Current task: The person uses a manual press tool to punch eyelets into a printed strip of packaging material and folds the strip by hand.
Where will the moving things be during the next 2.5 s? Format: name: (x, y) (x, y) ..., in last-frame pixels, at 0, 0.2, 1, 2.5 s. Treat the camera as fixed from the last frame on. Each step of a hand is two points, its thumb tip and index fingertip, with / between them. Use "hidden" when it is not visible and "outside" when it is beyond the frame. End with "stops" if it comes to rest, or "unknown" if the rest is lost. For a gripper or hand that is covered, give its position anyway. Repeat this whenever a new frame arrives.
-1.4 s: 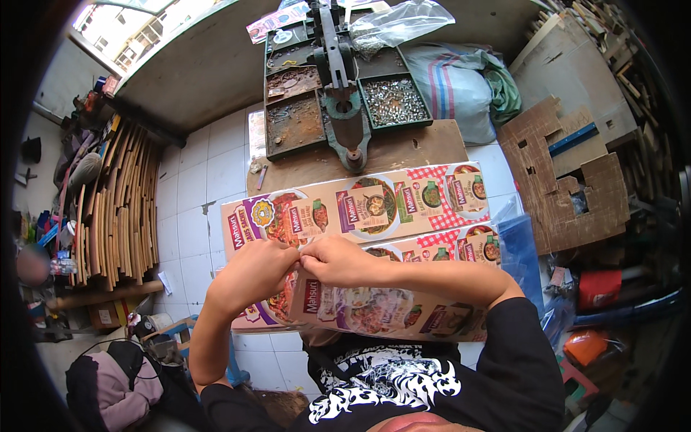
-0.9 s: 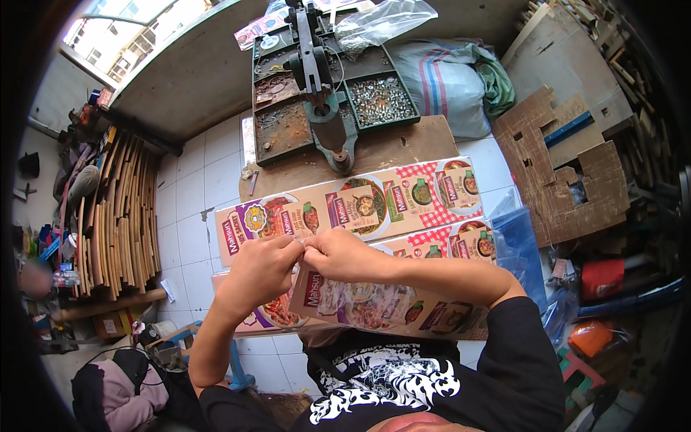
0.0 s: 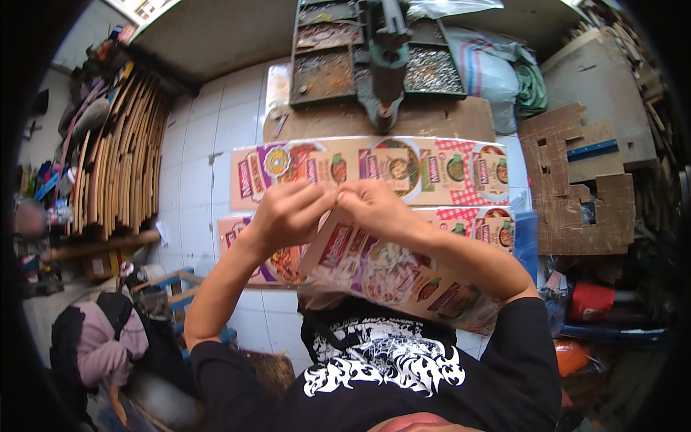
printed packaging strip in clear plastic sleeve: (397, 274) (396, 269) (385, 271) (382, 273)
right hand: (341, 197)/(331, 203) (346, 198)/(339, 211) (340, 205)/(336, 213) (334, 215)/(339, 222)

